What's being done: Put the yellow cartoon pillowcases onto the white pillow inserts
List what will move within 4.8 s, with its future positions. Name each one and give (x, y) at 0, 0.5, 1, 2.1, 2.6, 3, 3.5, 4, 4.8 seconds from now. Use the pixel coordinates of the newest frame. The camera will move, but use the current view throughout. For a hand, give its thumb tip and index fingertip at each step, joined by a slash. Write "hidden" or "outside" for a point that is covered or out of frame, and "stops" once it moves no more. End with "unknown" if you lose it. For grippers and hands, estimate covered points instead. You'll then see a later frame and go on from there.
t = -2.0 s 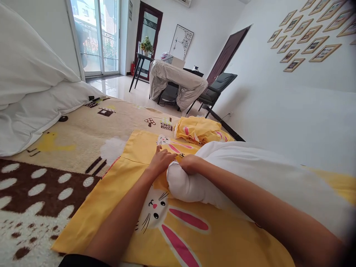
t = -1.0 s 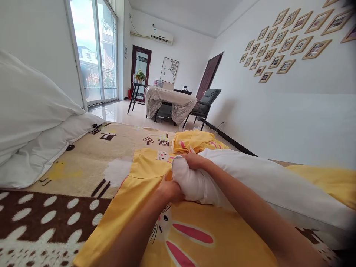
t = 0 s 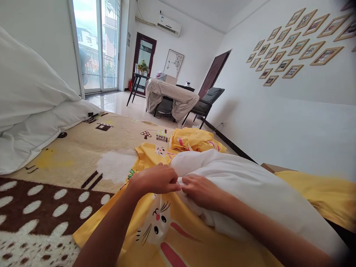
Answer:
yellow rabbit-print pillowcase: (156, 219) (160, 217) (159, 213) (164, 213) (162, 216) (177, 217) (189, 226) (196, 219) (204, 181)
white pillow insert: (250, 194) (255, 199) (259, 204) hidden (259, 209) (270, 203) (273, 206) (276, 209) (273, 202)
left hand: (179, 188)/(168, 192) (191, 189)/(183, 192) (181, 188)/(179, 191) (181, 169)/(182, 172) (184, 169)/(185, 170) (204, 193)/(185, 197) (202, 194)/(213, 194) (203, 186)/(206, 188) (157, 146)/(149, 158)

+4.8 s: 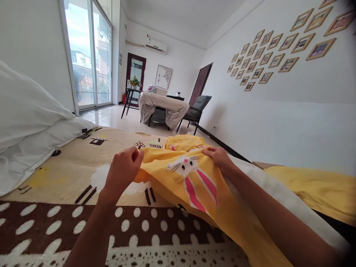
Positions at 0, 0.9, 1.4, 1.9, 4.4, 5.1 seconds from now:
yellow rabbit-print pillowcase: (189, 182) (176, 198) (176, 195) (179, 196) (184, 194) (185, 195)
right hand: (201, 152)/(203, 152) (168, 170)/(173, 177) (169, 173)/(172, 182) (172, 171)/(178, 185) (190, 180)/(186, 189) (182, 181)/(181, 188)

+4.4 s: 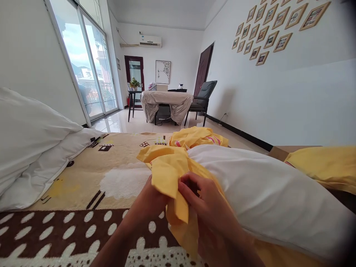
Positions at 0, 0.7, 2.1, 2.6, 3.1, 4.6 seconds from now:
yellow rabbit-print pillowcase: (177, 197) (180, 198) (180, 203) (188, 180) (178, 192) (181, 200)
left hand: (173, 189)/(173, 180) (176, 179)/(177, 181) (170, 172)/(170, 173) unknown
right hand: (181, 182)/(180, 191) (176, 183)/(176, 190) (173, 183)/(171, 180) (165, 194)/(170, 201) (176, 215)/(187, 224) (185, 171)/(179, 175)

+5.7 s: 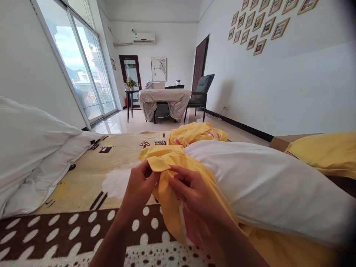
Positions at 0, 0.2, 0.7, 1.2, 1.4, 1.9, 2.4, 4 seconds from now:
left hand: (165, 168)/(163, 171) (155, 159)/(155, 159) (144, 154)/(144, 155) (163, 177)/(160, 177) (177, 187)/(173, 194) (177, 186)/(170, 192) (175, 186)/(174, 180) (135, 154)/(140, 157)
right hand: (170, 178)/(163, 168) (167, 179)/(165, 172) (170, 177)/(177, 186) (182, 180)/(181, 184) (178, 180)/(174, 186) (176, 177)/(175, 183) (174, 178)/(175, 183) (161, 162)/(156, 164)

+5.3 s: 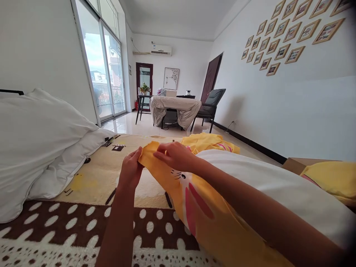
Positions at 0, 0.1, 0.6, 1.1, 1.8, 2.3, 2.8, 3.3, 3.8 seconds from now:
yellow rabbit-print pillowcase: (195, 204) (196, 204) (197, 206) (197, 207) (185, 195) (182, 196) (181, 194) (180, 192) (196, 181)
left hand: (144, 146)/(147, 149) (147, 147)/(149, 150) (151, 153)/(152, 142) (154, 156)/(154, 155) (142, 149)/(139, 152) (135, 153)/(134, 156) (132, 155)/(132, 160) (127, 153)/(131, 159) (127, 152)/(131, 160)
right hand: (155, 155)/(160, 157) (151, 163)/(157, 160) (157, 157)/(156, 161) (158, 162)/(161, 161) unknown

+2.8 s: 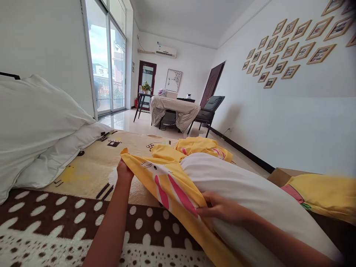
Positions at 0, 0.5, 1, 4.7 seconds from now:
yellow rabbit-print pillowcase: (172, 193) (172, 190) (188, 181) (149, 173)
right hand: (196, 212)/(195, 216) (188, 204)/(183, 196) (203, 172)/(206, 170) (180, 184)/(178, 189)

